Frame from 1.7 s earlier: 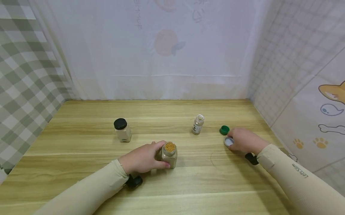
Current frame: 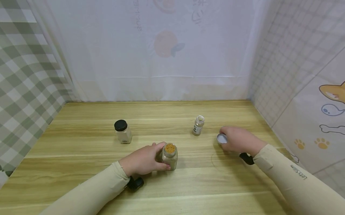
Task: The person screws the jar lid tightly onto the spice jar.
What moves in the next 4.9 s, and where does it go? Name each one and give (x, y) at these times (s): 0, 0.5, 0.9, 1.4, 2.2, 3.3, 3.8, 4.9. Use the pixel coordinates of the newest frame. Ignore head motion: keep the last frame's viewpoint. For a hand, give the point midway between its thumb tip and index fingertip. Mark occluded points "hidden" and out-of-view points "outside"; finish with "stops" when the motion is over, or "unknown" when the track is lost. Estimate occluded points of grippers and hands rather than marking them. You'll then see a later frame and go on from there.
silver metal jar lid: (222, 139) (216, 137) (210, 137) (200, 137) (188, 141) (181, 144) stops
right hand: (226, 143) (220, 141) (214, 142) (204, 141) (191, 145) (184, 146) stops

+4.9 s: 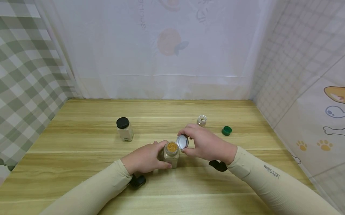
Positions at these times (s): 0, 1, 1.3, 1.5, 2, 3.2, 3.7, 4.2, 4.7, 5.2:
silver metal jar lid: (182, 142) (177, 144) (175, 145) (174, 146) (173, 146) stops
right hand: (184, 145) (178, 149) (176, 150) (176, 151) (174, 151) (173, 151) (173, 151) (173, 150) (173, 151) (172, 148)

